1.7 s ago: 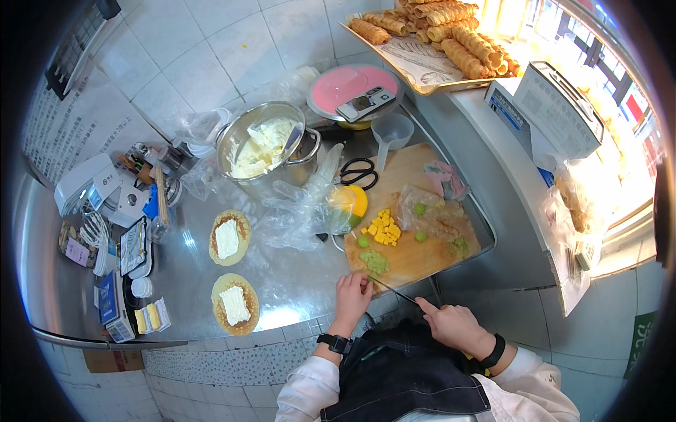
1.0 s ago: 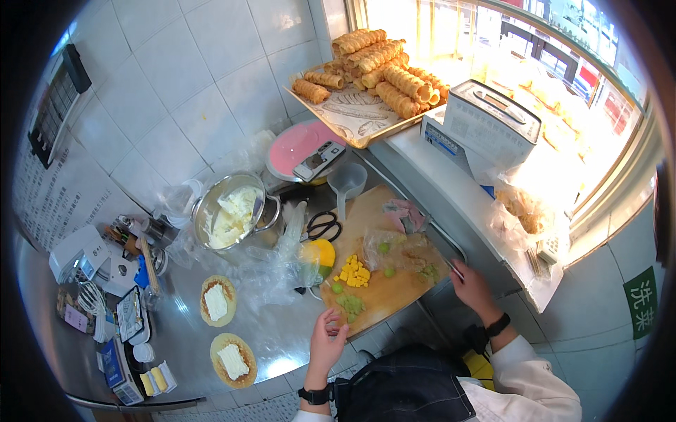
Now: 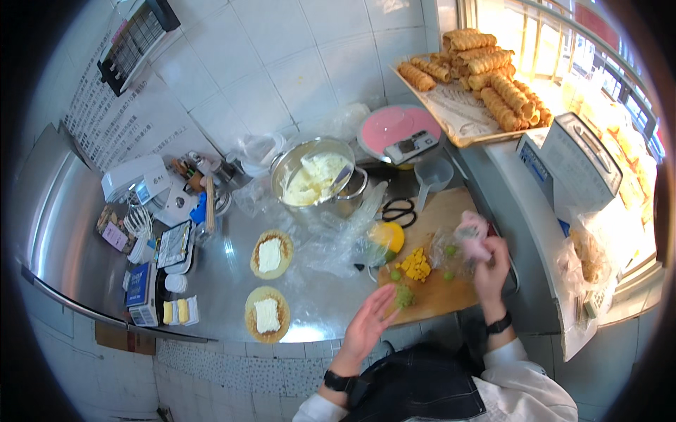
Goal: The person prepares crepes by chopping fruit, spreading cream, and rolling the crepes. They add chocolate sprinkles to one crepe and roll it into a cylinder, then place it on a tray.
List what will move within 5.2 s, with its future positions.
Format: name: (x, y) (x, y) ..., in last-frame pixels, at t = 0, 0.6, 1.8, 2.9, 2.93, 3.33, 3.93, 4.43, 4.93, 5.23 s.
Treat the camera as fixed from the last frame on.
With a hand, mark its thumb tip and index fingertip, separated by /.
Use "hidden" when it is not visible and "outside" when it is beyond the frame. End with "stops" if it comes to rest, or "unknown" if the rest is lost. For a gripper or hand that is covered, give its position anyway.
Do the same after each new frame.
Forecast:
pink and grey cloth: (472, 235) (439, 295) (464, 212) (464, 219) stops
left hand: (367, 302)/(387, 290) (393, 317)/(417, 308) (352, 337)/(360, 327) (385, 292)/(374, 265) (379, 289)/(370, 265) (349, 282)/(376, 274) (339, 273)/(365, 250) (335, 290)/(353, 267) (349, 293)/(351, 274) (358, 305)/(362, 295)
right hand: (476, 254)/(480, 243) (444, 305)/(441, 296) (457, 226)/(467, 199) (384, 329)/(392, 317) (388, 326)/(400, 315) (375, 308)/(382, 296) (381, 321)/(383, 317) (383, 335)/(381, 332) (379, 345)/(381, 343) (426, 354)/(427, 342)

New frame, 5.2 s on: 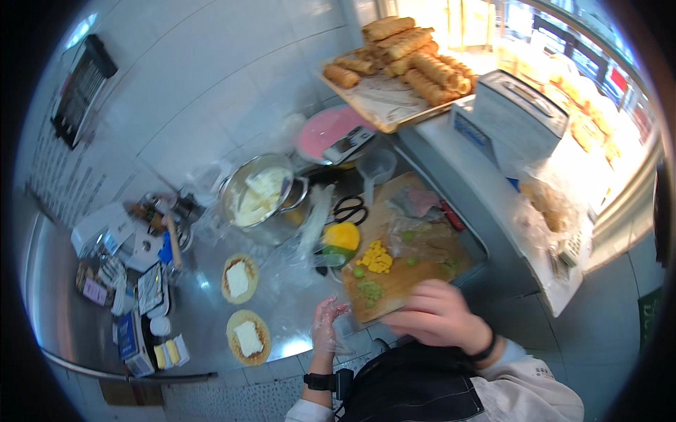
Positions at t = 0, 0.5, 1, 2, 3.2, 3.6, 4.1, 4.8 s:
red-handled knife: (446, 208) (446, 208) (446, 208) (447, 205) (431, 317) (409, 277) (418, 288) (407, 285)
chopped green grapes: (370, 291) (370, 291) (370, 291) (370, 291) (371, 309) (377, 315) stops
left hand: (329, 309)/(332, 298) (325, 328)/(328, 321) (334, 319)/(335, 308) (374, 293)/(376, 277) (363, 308)/(398, 313) (357, 308)/(393, 307) (360, 308)/(398, 308) (358, 310)/(392, 307)
right hand: (399, 342)/(394, 331) outside (476, 355)/(490, 350) (452, 221)/(463, 213) (465, 325)/(460, 312) (452, 283)/(444, 271) (461, 285)/(452, 274) (449, 285)/(439, 275)

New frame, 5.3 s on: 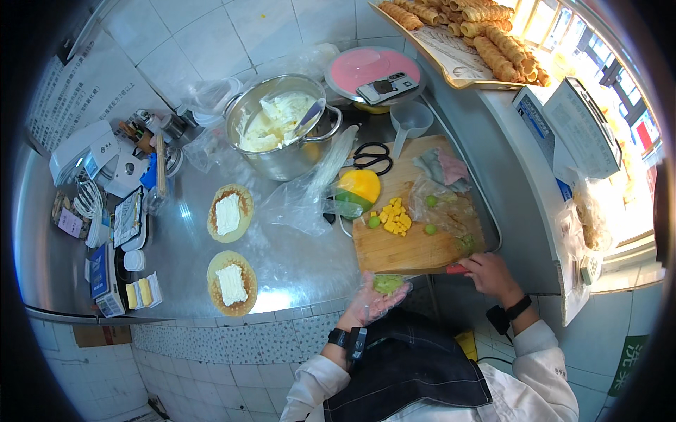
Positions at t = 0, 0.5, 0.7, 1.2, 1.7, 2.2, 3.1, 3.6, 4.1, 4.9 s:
red-handled knife: (431, 270) (433, 290) (440, 289) (431, 291) (438, 279) (417, 274) (432, 271) (434, 276) (449, 279) (488, 222)
chopped green grapes: (387, 284) (384, 295) (381, 296) (379, 295) (287, 300) (225, 287) stops
left hand: (364, 271)/(397, 276) (378, 282)/(398, 277) (381, 282)/(398, 279) (376, 277)/(390, 277) (279, 291)/(284, 280) (212, 276)/(217, 269) (223, 275)/(214, 264) (229, 274)/(224, 267) (210, 267)/(209, 261) (304, 298)/(301, 282)
right hand: (469, 275)/(463, 262) (477, 296)/(468, 285) (485, 294)/(476, 283) (472, 302)/(465, 289) (475, 293)/(470, 278) (456, 285)/(451, 270) (466, 292)/(465, 275) (468, 296)/(466, 286) (479, 302)/(477, 295) (489, 239)/(497, 228)

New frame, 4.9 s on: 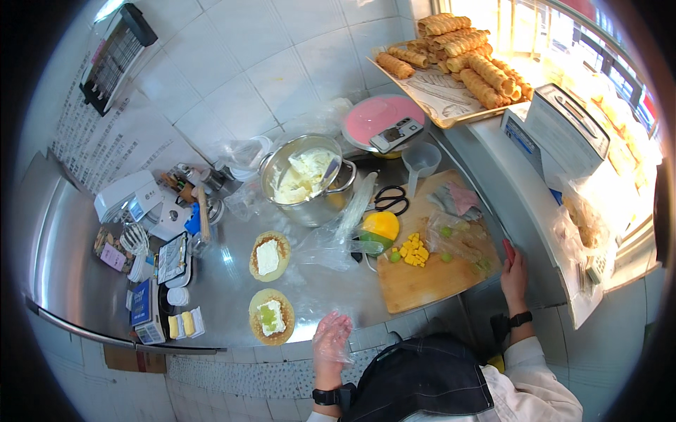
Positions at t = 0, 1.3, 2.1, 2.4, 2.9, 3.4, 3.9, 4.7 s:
crepe with cream: (271, 316) (271, 316) (271, 316) (271, 316) (271, 316) (286, 316) (279, 316) (278, 318)
left hand: (334, 325)/(333, 313) (330, 314)/(340, 312) (333, 357)/(330, 358) (319, 384)/(317, 383) (287, 351)/(290, 351) (288, 337)/(294, 346) (275, 329)/(280, 329) (300, 335)/(283, 322)
right hand: (508, 260)/(514, 248) (377, 313)/(368, 308) (315, 310)/(299, 299) (271, 342)/(262, 310) (256, 274)/(255, 272) (275, 290)/(274, 288) (268, 298)/(274, 297) (275, 308)/(276, 305)

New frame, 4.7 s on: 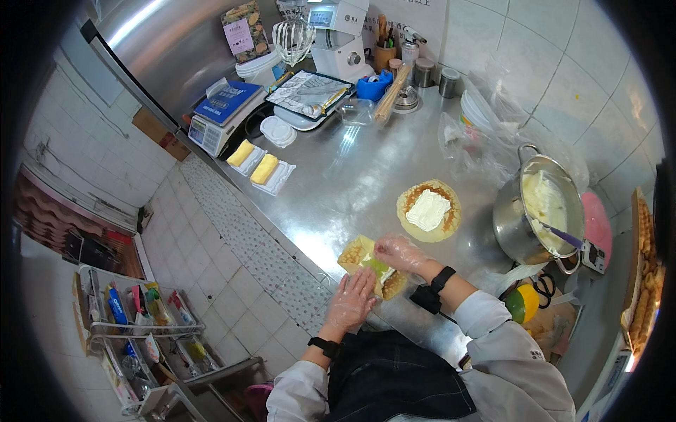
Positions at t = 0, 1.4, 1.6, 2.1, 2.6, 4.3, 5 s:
crepe with cream: (373, 267) (372, 265) (367, 262) (365, 258) (365, 257) (361, 255) (356, 256)
left hand: (373, 299)/(372, 274) (381, 310)/(379, 293) (385, 303)/(379, 290) (368, 276)/(361, 273) (376, 287)/(371, 272) (360, 279)/(349, 271) (351, 281)/(340, 266)
right hand: (378, 254)/(379, 250) (401, 261)/(404, 257) (394, 256)/(396, 246) (394, 264)/(394, 253) (387, 261)/(385, 243) (374, 244)/(376, 239) (367, 261)/(359, 257)

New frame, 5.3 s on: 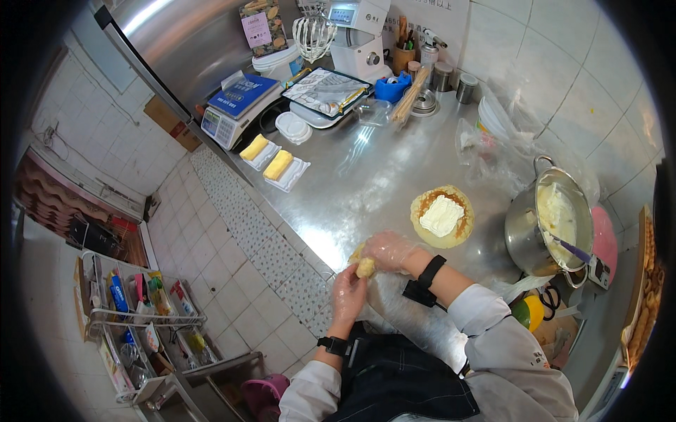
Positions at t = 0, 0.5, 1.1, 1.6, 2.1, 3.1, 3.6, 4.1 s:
crepe with cream: (363, 261) (369, 252) (368, 253) (366, 252) (372, 249) (346, 280) (405, 297) (464, 310)
left hand: (364, 276)/(354, 263) (360, 262)/(353, 247) (354, 256)/(348, 245) (351, 268)/(346, 262) (368, 243)/(363, 232) (346, 270)/(342, 261) (452, 285)/(446, 270) (476, 313)/(468, 292)
right hand: (376, 263)/(371, 258) (394, 243)/(393, 224) (383, 249)/(387, 229) (378, 252)/(380, 234) (377, 266)/(376, 256) (349, 276)/(346, 273) (417, 307)/(410, 296) (452, 320)/(447, 308)

